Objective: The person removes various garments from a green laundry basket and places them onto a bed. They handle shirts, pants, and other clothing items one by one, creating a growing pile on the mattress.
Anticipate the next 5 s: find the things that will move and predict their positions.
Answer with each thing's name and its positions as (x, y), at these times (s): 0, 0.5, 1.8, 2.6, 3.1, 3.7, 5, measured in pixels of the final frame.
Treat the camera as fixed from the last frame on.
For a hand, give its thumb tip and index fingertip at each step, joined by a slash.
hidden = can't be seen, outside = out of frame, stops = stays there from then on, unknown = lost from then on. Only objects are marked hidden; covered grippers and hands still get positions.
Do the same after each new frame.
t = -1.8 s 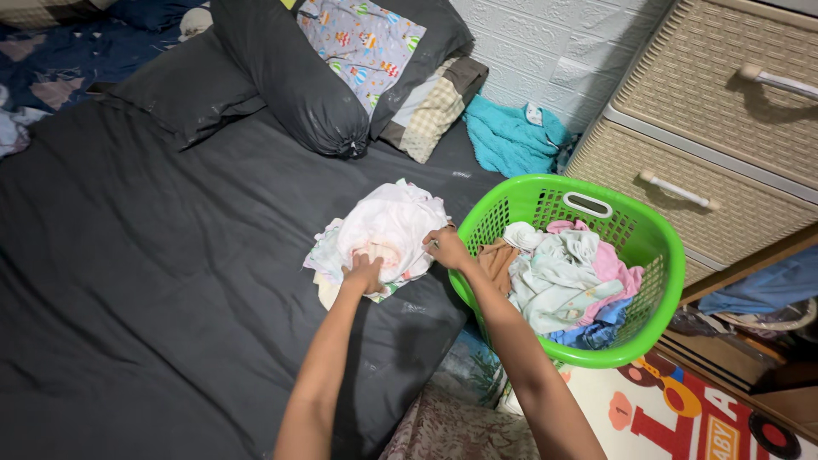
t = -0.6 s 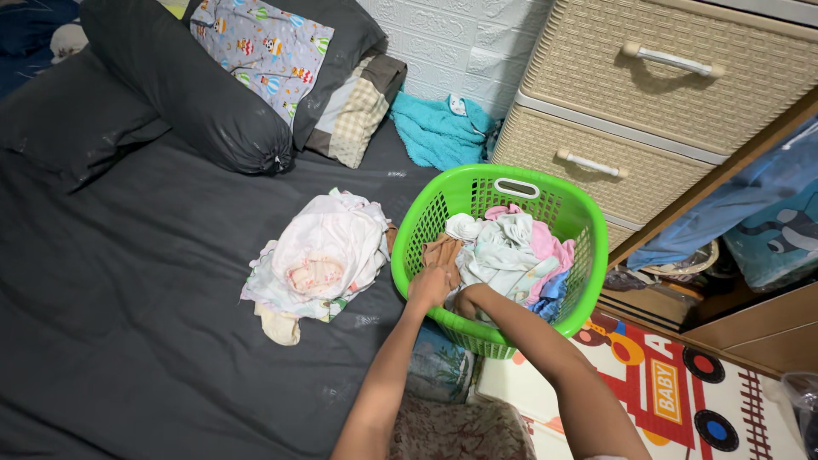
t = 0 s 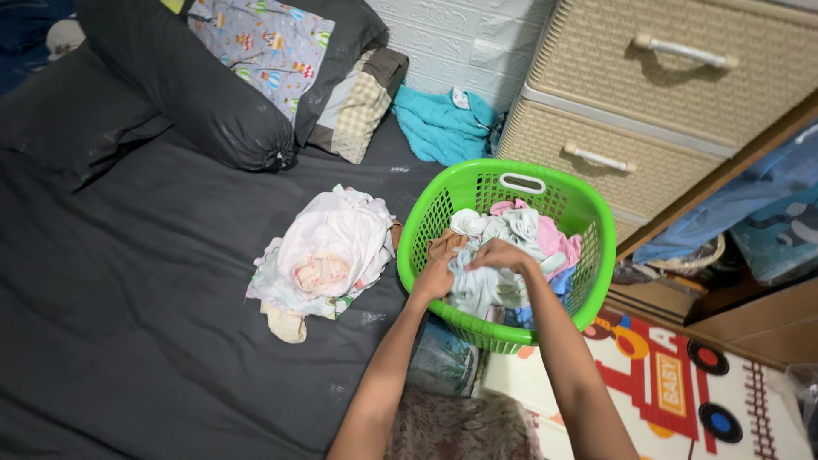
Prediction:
pale blue-white garment: (476, 279) (465, 266) (319, 190) (331, 237) stops
pale greenish-white garment: (518, 233) (518, 233) (518, 233) (492, 269) (500, 259) (501, 254) (449, 231)
left hand: (453, 270)/(458, 252) (450, 249)/(443, 235) (290, 191)/(298, 175) (448, 249)/(447, 248) (454, 263)/(458, 245) (447, 289)/(457, 278) (426, 234)/(421, 189)
right hand: (468, 269)/(483, 270) (492, 252)/(490, 237) (346, 190)/(352, 170) (480, 236)/(481, 227) (493, 275)/(492, 261) (508, 266)/(511, 254) (456, 219)/(453, 207)

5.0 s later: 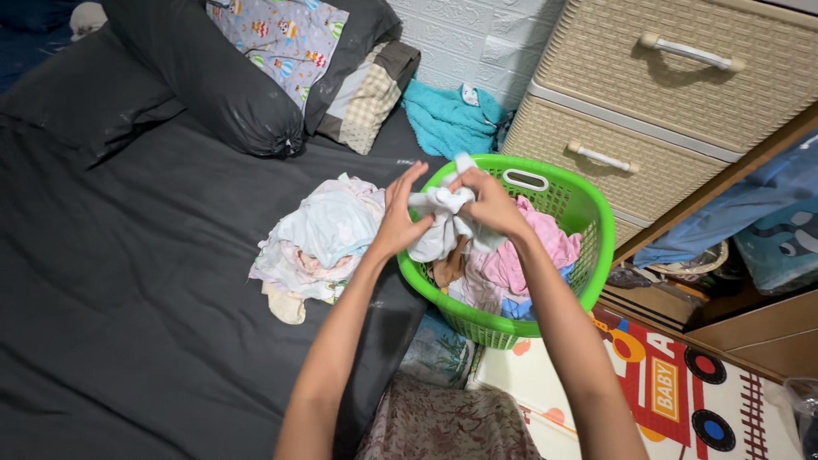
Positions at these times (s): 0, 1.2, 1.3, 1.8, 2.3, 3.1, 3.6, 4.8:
pale greenish-white garment: (450, 217) (326, 215) (329, 215) (335, 208) (335, 208) (335, 208) (335, 208) hidden
bright pink garment: (539, 245) (539, 245) (539, 245) (539, 245) (537, 220) (529, 228) (512, 231) (328, 206)
left hand: (428, 220)/(424, 174) (338, 265)/(332, 238) (338, 258)/(337, 243) (451, 238)/(456, 223) (462, 253)/(470, 237) (459, 227)/(457, 218) (479, 221)/(477, 213) (298, 196)/(300, 190)
right hand: (457, 206)/(455, 194) (359, 260)/(354, 245) (358, 253)/(354, 242) (475, 230)/(476, 220) (509, 244)/(515, 241) (502, 283)/(503, 269) (526, 206)/(520, 199) (334, 245)/(318, 235)

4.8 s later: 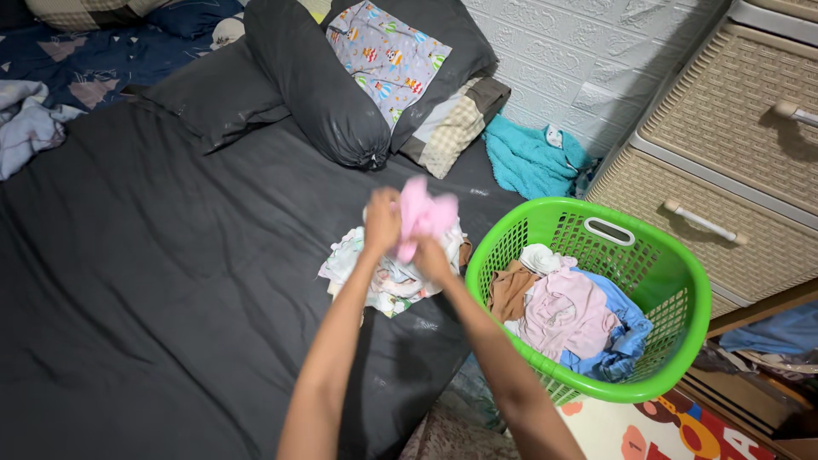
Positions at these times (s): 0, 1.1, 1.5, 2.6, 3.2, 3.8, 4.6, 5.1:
pale pink pants: (567, 314) (566, 304) (562, 299) (552, 301) (567, 294) (574, 308) (462, 235) (415, 165)
left hand: (396, 204)/(398, 198) (540, 279)/(543, 266) (534, 283)/(537, 259) (525, 273)/(526, 263) (561, 284)/(564, 276) (555, 311)/(562, 301) (491, 186)/(489, 174) (379, 162)/(383, 147)
right hand: (416, 255)/(403, 243) (572, 297)/(574, 297) (566, 284)/(575, 287) (557, 321)/(566, 305) (588, 252)/(603, 260) (601, 261)/(596, 251) (483, 245)/(498, 222) (454, 187)/(456, 166)

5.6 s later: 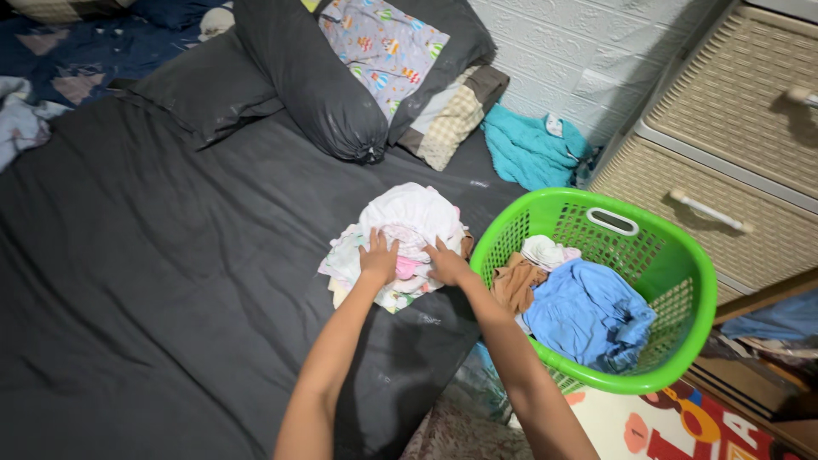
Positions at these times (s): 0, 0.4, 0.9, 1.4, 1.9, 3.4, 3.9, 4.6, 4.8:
cream-white garment: (542, 250) (542, 250) (542, 250) (540, 266) (542, 257) (516, 287) (519, 281) (533, 253) (510, 241)
small lilac-pink cloth: (567, 254) (567, 254) (567, 254) (563, 270) (558, 290) (560, 324) (559, 319) (559, 285) (543, 296)
left hand: (389, 270)/(395, 241) (482, 258)/(477, 248) (527, 272)/(528, 260) (523, 277)/(525, 260) (521, 247)/(517, 241) (511, 256)/(513, 257) (505, 253)/(510, 252) (530, 248)/(529, 234) (492, 217)/(493, 208)
right hand: (431, 276)/(423, 250) (484, 249)/(481, 241) (563, 272)/(581, 245) (532, 282)/(541, 283) (586, 244)/(589, 253) (524, 311)/(527, 293) (520, 307)/(525, 305) (570, 228)/(567, 221) (559, 228)/(559, 215)

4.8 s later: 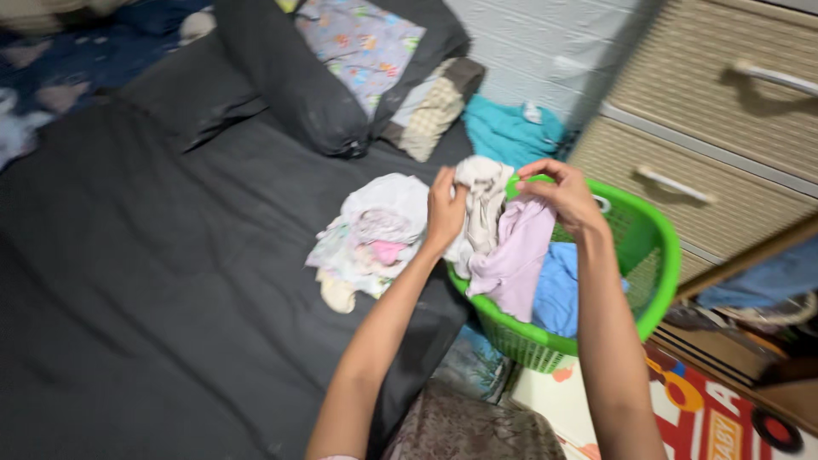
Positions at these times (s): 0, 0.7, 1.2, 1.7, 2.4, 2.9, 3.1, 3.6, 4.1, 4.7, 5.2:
cream-white garment: (481, 204) (292, 197) (310, 212) (383, 220) (375, 221) (355, 260) stops
small lilac-pink cloth: (515, 256) (362, 236) (349, 264) (313, 270) stops
brown shorts: (494, 259) (494, 259) (494, 259) (494, 259) (494, 259) (501, 276) (502, 284) (538, 227) (482, 188) (365, 214) (358, 219)
left hand: (463, 183)/(463, 174) (254, 166)/(248, 161) (287, 171)/(282, 165) (396, 203)/(389, 181) (403, 216)/(394, 196) (501, 253)/(504, 244) (498, 259)/(501, 246) (513, 228)/(507, 224) (420, 122)/(424, 130) (392, 216)/(382, 199) (468, 225)/(458, 213)
right hand: (523, 189)/(523, 176) (341, 168)/(339, 161) (362, 239)/(363, 235) (431, 196)/(430, 179) (441, 219)/(439, 211) (506, 276)/(504, 270) (503, 282)/(505, 279) (545, 192)/(566, 194) (516, 165)/(524, 169) (400, 254)/(394, 239) (477, 230)/(476, 225)

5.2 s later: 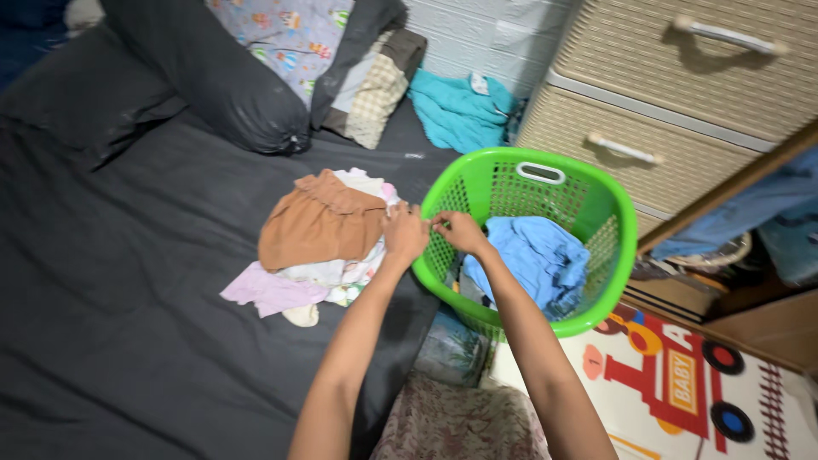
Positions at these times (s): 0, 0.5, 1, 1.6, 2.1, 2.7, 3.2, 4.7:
blue garment: (533, 263) (533, 259) (528, 251) (510, 250) (502, 237) (412, 243) (335, 253) (283, 262)
left hand: (426, 225)/(414, 213) (498, 249)/(498, 236) (516, 253)/(505, 212) (472, 221)/(466, 221) (456, 190)/(450, 184) (341, 150)/(341, 157) (322, 216)/(320, 195) (247, 242)/(230, 232)
right hand: (436, 228)/(434, 223) (552, 259)/(561, 252) (523, 214)/(522, 215) (517, 265)/(522, 252) (516, 200)/(534, 203) (434, 200)/(432, 180) (350, 196)/(333, 179) (331, 252)/(321, 220)

